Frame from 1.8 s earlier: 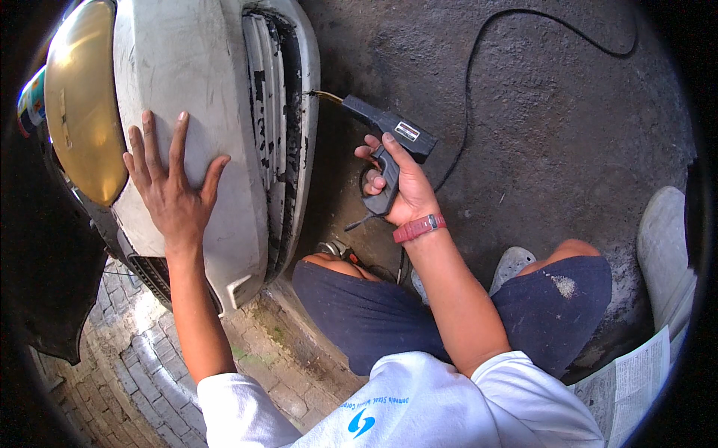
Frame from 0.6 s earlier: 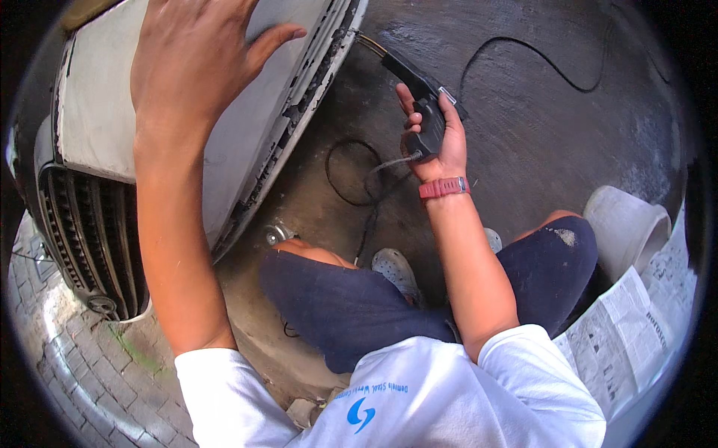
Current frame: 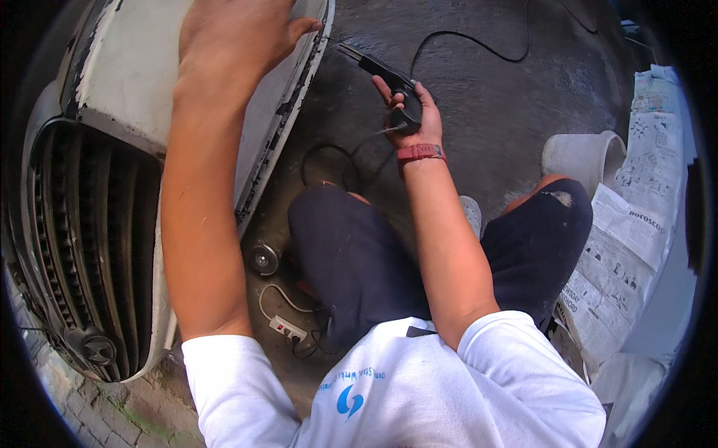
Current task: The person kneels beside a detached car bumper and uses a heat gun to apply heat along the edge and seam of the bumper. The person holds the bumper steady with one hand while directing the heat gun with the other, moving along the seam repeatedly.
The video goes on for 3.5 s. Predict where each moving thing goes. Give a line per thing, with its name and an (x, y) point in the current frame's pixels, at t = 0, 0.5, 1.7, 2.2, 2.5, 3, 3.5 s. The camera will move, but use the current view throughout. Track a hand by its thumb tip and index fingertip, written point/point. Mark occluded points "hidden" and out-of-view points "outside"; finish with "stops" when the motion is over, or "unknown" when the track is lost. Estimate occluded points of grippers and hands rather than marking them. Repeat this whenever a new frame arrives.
black heat gun (plastic welder): (399, 91) (390, 110) (383, 125) stops
left hand: (310, 17)/outside (309, 13)/outside (289, 17)/outside (288, 19)/outside (286, 22)/outside (290, 36)/outside (309, 20)/outside
right hand: (418, 84)/(393, 80) (402, 132)/(401, 94) outside outside outside outside outside

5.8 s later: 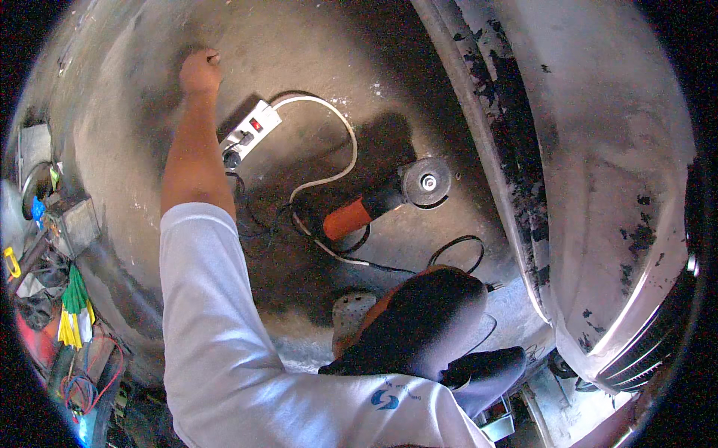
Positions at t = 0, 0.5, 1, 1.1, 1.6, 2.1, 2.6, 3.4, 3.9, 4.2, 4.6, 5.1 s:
black heat gun (plastic welder): (473, 304) (473, 304) (473, 304) (473, 304) (473, 304) (472, 294) (539, 379) (539, 370) (538, 358) (539, 347) (540, 343) (537, 368)
left hand: (215, 58)/(212, 55) (220, 59)/(214, 58) (414, 146)/(410, 129) (446, 198)/(438, 176) (496, 346)/(497, 342) (463, 281)/(462, 276) (472, 266)/(472, 260) (483, 265)/(484, 258) (487, 269)/(489, 263) (488, 275)/(489, 269) (491, 278)/(491, 272) (478, 263)/(478, 256)

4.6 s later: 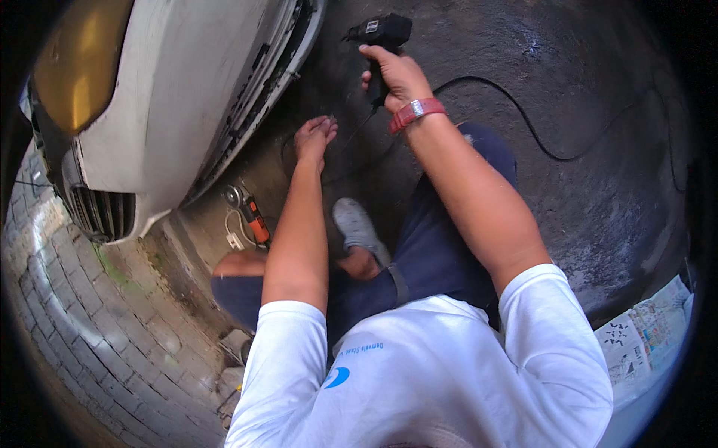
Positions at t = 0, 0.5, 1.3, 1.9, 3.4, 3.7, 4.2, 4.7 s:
black heat gun (plastic welder): (383, 37) (411, 51) (375, 62) (294, 81) (355, 127) (389, 124) (430, 124) (451, 124)
small metal welding staple: hidden hidden hidden (359, 70) (318, 46) (325, 45) (324, 40) (330, 35)
left hand: (328, 122)/(327, 118) (342, 119)/(339, 116) (355, 107)/(350, 104) (357, 69)/(362, 60) (308, 49)/(311, 42) (316, 50)/(316, 43) (316, 45)/(316, 37) (319, 39)/(322, 31)
right hand: (361, 47)/(367, 54) (404, 59)/(409, 60) (391, 79)/(400, 72) (397, 97)/(422, 79) (396, 165)/(423, 108) (404, 159)/(418, 115) (408, 155)/(418, 119) (412, 153)/(430, 102)

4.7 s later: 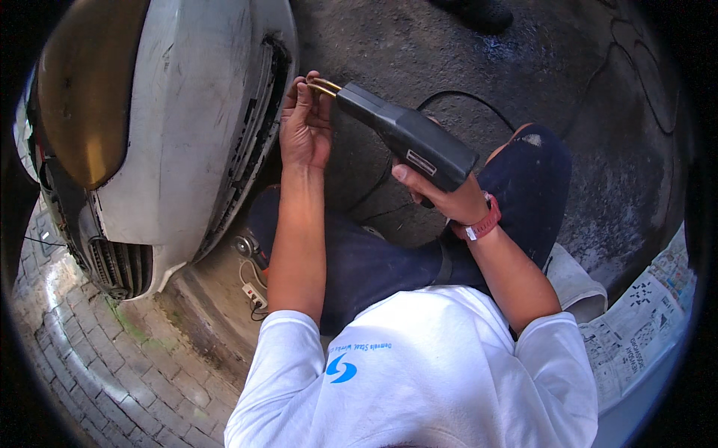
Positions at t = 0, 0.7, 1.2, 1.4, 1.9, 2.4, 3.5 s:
black heat gun (plastic welder): (414, 138) (411, 131) (410, 133) (407, 132) (410, 129) (407, 131) (380, 58)
small metal welding staple: (306, 83) (291, 78) (290, 79) (288, 78) (275, 81) (273, 83) (294, 27)
left hand: (298, 89)/(299, 81) (285, 85)/(286, 76) (284, 86)/(284, 78) (281, 85)/(282, 78) (268, 88)/(269, 78) (266, 89)/(269, 79) (226, 47)/outside
right hand: (394, 173)/(402, 125) (395, 165)/(391, 148) (392, 169)/(392, 117) (391, 169)/(391, 118) (394, 167)/(393, 116) (395, 169)/(393, 109) (369, 50)/(358, 61)

